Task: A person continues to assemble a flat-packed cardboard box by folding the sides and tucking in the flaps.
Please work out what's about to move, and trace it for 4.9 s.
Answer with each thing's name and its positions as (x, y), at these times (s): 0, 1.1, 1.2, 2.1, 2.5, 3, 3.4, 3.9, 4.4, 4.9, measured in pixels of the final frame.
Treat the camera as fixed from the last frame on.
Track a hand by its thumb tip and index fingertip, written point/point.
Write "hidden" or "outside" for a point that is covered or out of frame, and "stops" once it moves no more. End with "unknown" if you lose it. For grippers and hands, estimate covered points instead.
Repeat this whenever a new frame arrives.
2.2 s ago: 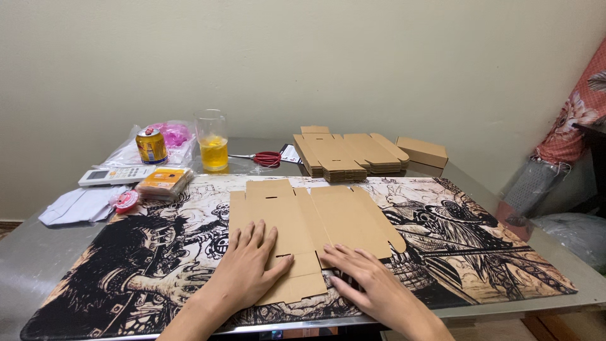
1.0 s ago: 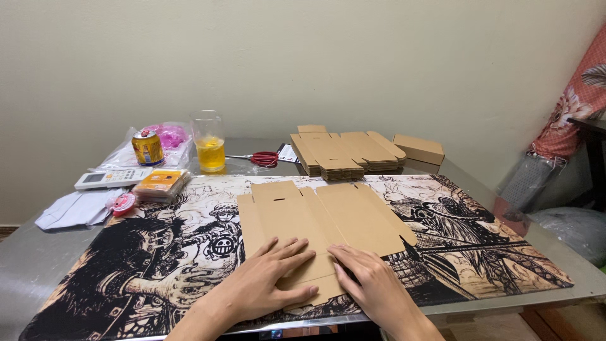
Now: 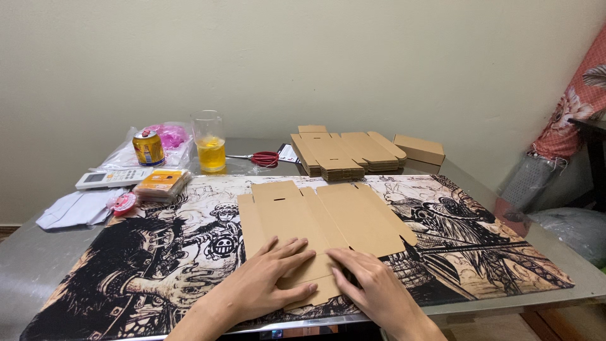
flat brown cardboard box blank: (317, 232) (317, 233) (317, 233) (318, 233) (317, 233) (317, 233) (317, 232) (338, 236) (339, 235) (328, 240)
left hand: (316, 290)/(315, 252) (310, 279)/(317, 255) (310, 277)/(317, 255) (310, 278)/(317, 254) (310, 278)/(317, 255) (310, 278)/(316, 254) (310, 278)/(317, 255) (294, 258)/(270, 227) (294, 256)/(283, 222) (273, 254)/(261, 264)
right hand: (333, 274)/(326, 253) (330, 279)/(325, 255) (330, 279)/(325, 256) (329, 277)/(324, 257) (330, 277)/(323, 258) (330, 277)/(323, 263) (330, 277)/(323, 261) (331, 274)/(329, 255) (328, 278)/(328, 245) (327, 286)/(324, 250)

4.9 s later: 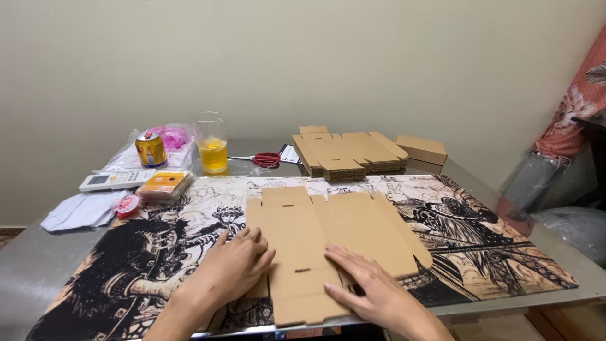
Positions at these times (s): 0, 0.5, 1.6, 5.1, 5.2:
flat brown cardboard box blank: (329, 243) (318, 252) (321, 252) (305, 247) (297, 242)
left hand: (273, 258)/(262, 268) (263, 245)/(255, 231) (270, 250)/(258, 229) unknown
right hand: (327, 289)/(325, 253) (311, 309)/(304, 268) (393, 249)/(392, 230) (377, 247)/(375, 230) (368, 241)/(366, 224)

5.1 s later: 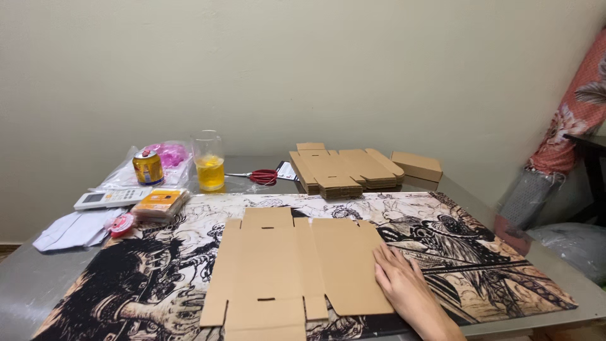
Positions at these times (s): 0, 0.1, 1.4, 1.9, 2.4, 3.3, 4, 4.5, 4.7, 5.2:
flat brown cardboard box blank: (303, 267) (294, 262) (288, 257) stops
right hand: (376, 267)/(373, 250) (366, 261)/(365, 243) (298, 229)/(300, 217) (298, 228)/(300, 217) (297, 228)/(300, 217) (297, 228)/(301, 218) (308, 229)/(323, 219) (332, 229)/(343, 215) (333, 229)/(345, 215) (339, 232)/(347, 218)

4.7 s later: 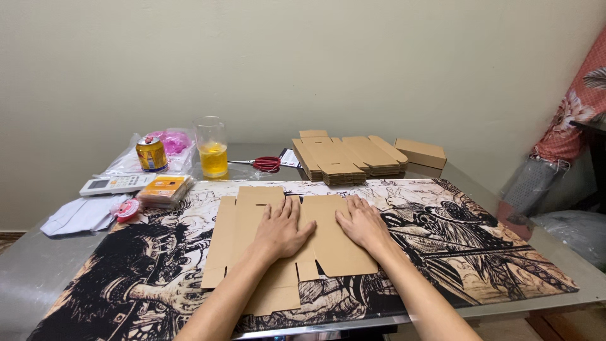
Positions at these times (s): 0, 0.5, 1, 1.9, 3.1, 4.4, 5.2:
flat brown cardboard box blank: (295, 239) (296, 239) (296, 239) (295, 239) (297, 243) (345, 219) (317, 199)
left hand: (315, 221)/(298, 204) (304, 218)/(290, 203) (305, 219)/(291, 204) (305, 218)/(291, 204) (252, 238)/(231, 221) (237, 238)/(240, 237) (312, 256)/(310, 250)
right hand: (336, 212)/(348, 199) (343, 214)/(351, 201) (343, 215)/(351, 202) (343, 215)/(350, 203) (356, 215)/(365, 200) (434, 225)/(421, 218) (364, 254)/(359, 244)

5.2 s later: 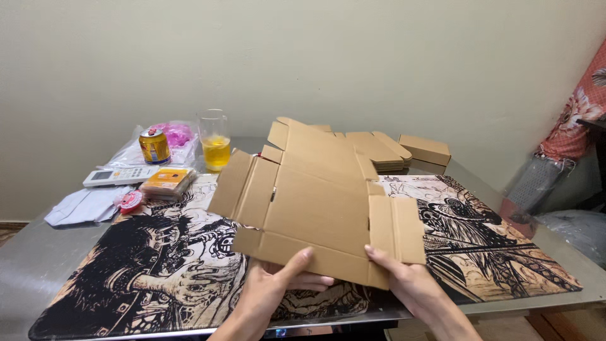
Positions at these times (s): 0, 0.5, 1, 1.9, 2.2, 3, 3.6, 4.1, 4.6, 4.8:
flat brown cardboard box blank: (319, 194) (305, 178) (311, 171) (311, 172) (314, 169) (308, 171) stops
left hand: (313, 252)/(311, 246) (303, 243)/(315, 251) (310, 247)/(325, 253) (312, 250)/(325, 259) (315, 250)/(326, 265) (310, 248)/(324, 257) stops
right hand: (366, 251)/(361, 240) (369, 243)/(363, 243) (370, 244)/(363, 242) (371, 244)/(368, 243) (371, 245)/(368, 244) (367, 245)/(364, 244) (365, 248)/(364, 247) (364, 248)/(364, 257) (362, 249)/(365, 264) (364, 250)/(368, 263)

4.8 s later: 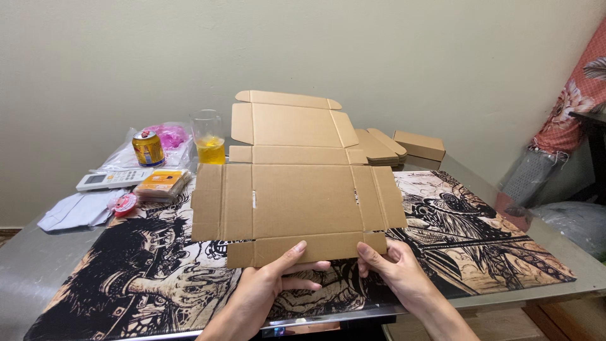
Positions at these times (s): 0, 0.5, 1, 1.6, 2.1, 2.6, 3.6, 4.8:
flat brown cardboard box blank: (301, 172) (304, 172) (305, 172) (312, 178) (308, 174) (309, 173) (317, 173) (327, 165)
left hand: (304, 245)/(321, 254) (307, 247)/(322, 254) (307, 247)/(320, 254) (306, 243)/(322, 244) (306, 244)/(325, 243) (307, 246)/(324, 246) (303, 240)/(319, 241) (305, 241)/(312, 231)
right hand: (361, 247)/(365, 260) (363, 243)/(362, 252) (362, 243)/(359, 244) (370, 247)/(384, 247) (369, 239)/(364, 232) (369, 238)/(366, 234) (374, 235)/(371, 230) (378, 234)/(373, 230)

